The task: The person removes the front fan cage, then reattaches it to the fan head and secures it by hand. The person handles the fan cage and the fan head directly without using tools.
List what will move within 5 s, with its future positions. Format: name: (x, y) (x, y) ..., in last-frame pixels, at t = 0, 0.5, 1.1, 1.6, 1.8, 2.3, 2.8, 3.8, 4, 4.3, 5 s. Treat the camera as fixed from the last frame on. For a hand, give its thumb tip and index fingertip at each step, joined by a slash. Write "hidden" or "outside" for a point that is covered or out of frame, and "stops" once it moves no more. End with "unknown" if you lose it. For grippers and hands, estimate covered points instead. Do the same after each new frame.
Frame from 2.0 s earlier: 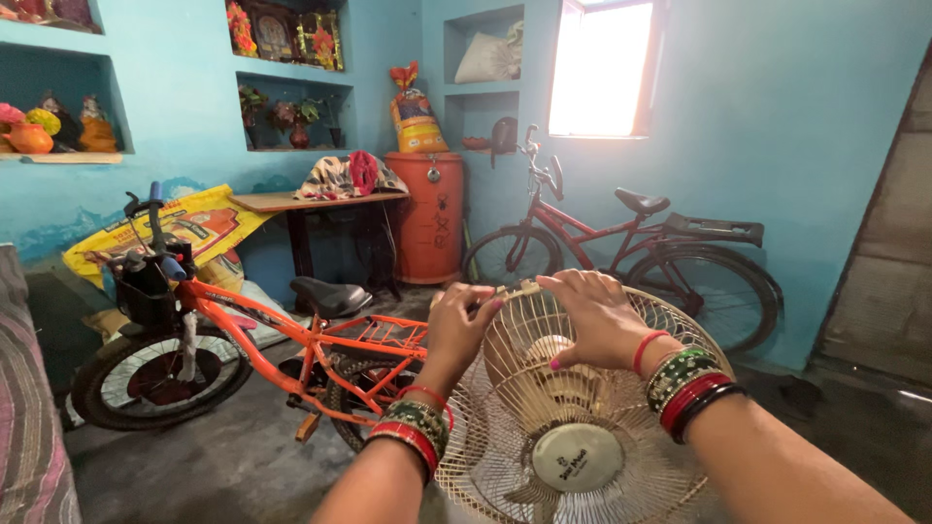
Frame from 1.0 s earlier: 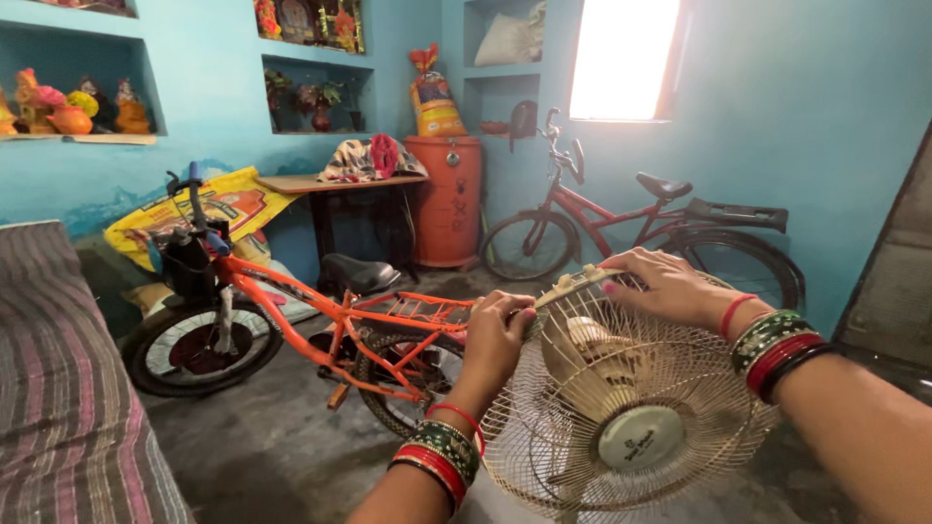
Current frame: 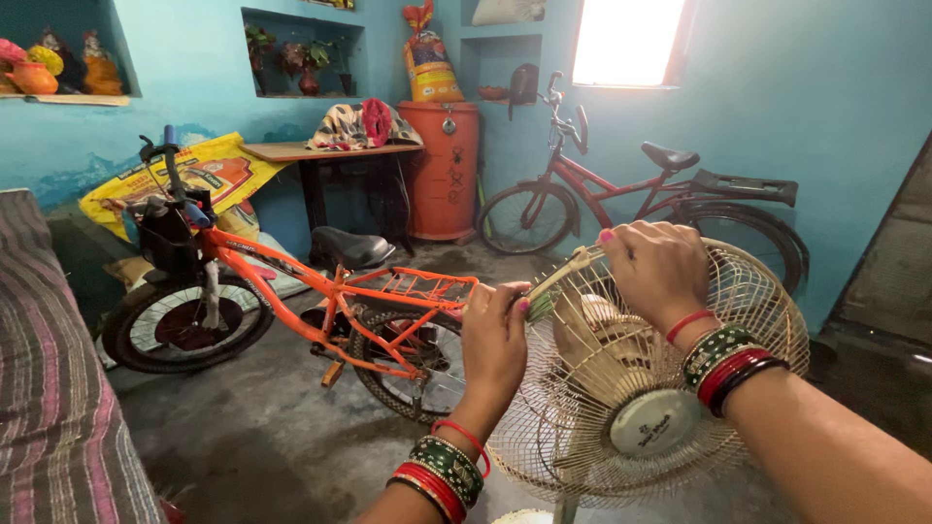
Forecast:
cream wire front fan cage: (647, 393) (647, 390) (653, 391) (651, 383) (649, 383) (651, 385) (644, 386) (629, 380) (621, 374) (619, 356) (615, 375)
thin dark screwdriver: hidden hidden hidden (556, 313) (565, 322) (550, 313) (536, 304) (421, 374) (435, 429) (451, 459) (515, 506)
left hand: (526, 300)/(526, 287) (557, 328)/(512, 289) (548, 322)/(516, 296) (553, 302)/(529, 305) (558, 310)/(540, 285) (549, 302)/(539, 269) (519, 302)/(521, 269) (439, 384)/(437, 379) (446, 421)/(448, 413) (466, 457)/(467, 445) (522, 501)/(518, 484)
right hand: (608, 232)/(613, 246) (614, 233)/(612, 231) (662, 252)/(674, 234) (654, 244)/(655, 228) (651, 237)/(652, 229) (648, 238)/(652, 229) (621, 249)/(636, 228) (782, 334)/(823, 329) (783, 436)/(779, 460) (746, 477)/(715, 488) (719, 489)/(654, 476)

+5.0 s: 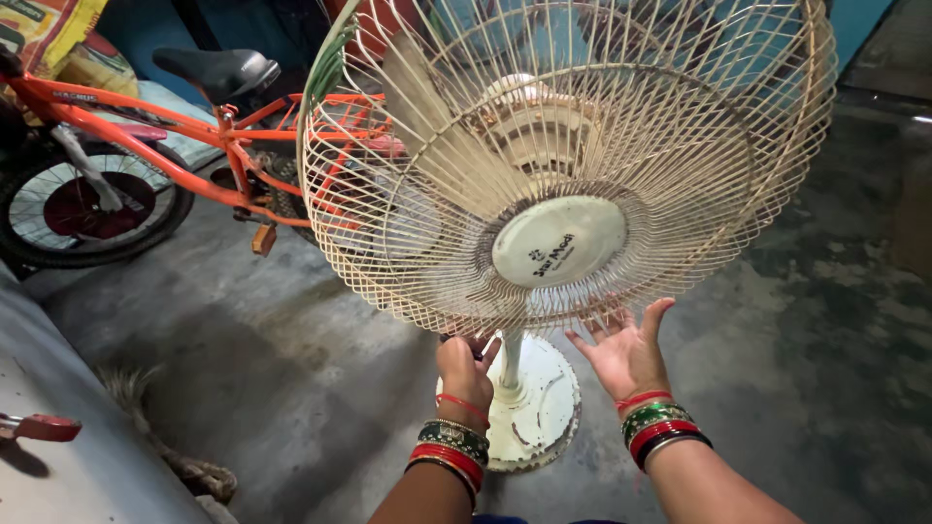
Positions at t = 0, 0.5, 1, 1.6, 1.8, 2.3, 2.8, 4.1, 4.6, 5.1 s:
left hand: (467, 339)/(462, 323) (454, 329)/(461, 315) (462, 330)/(478, 314) (461, 321)/(452, 308) (461, 319)/(453, 305) (464, 317)/(453, 304) (465, 321)/(454, 308) (464, 324)/(453, 304) (459, 321)/(447, 309) (458, 328)/(457, 322)
right hand: (674, 303)/(608, 295) (671, 305)/(606, 293) (666, 306)/(591, 302) (617, 311)/(570, 299) (620, 310)/(570, 295) (610, 301)/(583, 291) (610, 301)/(587, 293) (611, 305)/(581, 296) (607, 309)/(572, 291) (613, 312)/(572, 301)

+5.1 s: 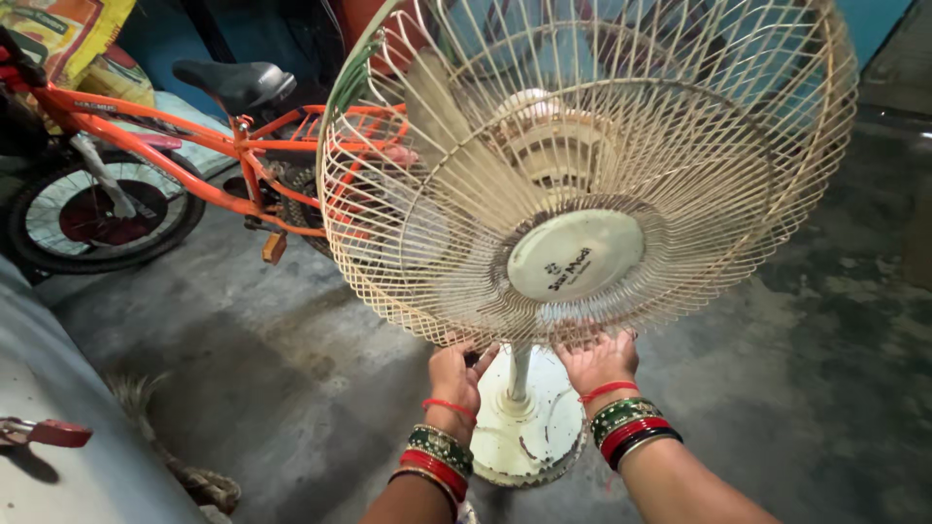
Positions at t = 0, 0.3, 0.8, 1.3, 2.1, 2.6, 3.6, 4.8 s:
left hand: (469, 342)/(468, 336) (463, 342)/(468, 332) (471, 347)/(458, 323) (467, 340)/(460, 325) (488, 355)/(487, 332) (490, 331)/(503, 323) (493, 344)/(491, 326) (453, 330)/(444, 319)
right hand: (628, 328)/(585, 316) (625, 327)/(591, 314) (622, 322)/(594, 310) (618, 332)/(605, 339) (622, 330)/(604, 335) (617, 332)/(607, 326) (650, 334)/(615, 321) (697, 325)/(617, 319)

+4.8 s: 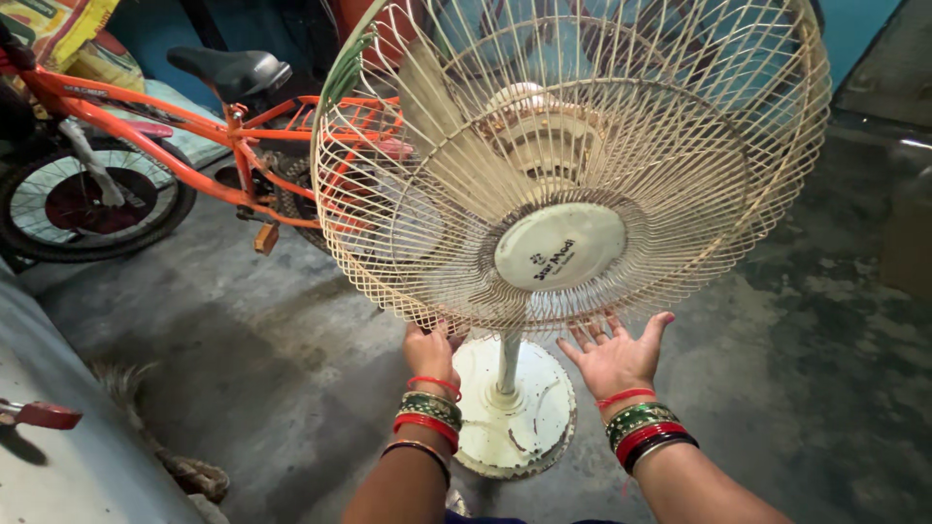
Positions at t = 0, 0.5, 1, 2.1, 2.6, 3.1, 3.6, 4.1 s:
left hand: (444, 318)/(435, 308) (445, 320)/(442, 308) (448, 322)/(438, 306) (457, 334)/(448, 310) (460, 334)/(456, 313) (462, 335)/(458, 314) (457, 335)/(448, 318) (454, 328)/(440, 308)
right hand: (676, 312)/(602, 309) (679, 310)/(609, 311) (626, 325)/(583, 323) (608, 319)/(587, 328) (607, 324)/(585, 333) (610, 322)/(585, 329) (628, 328)/(586, 322) (645, 319)/(586, 316)

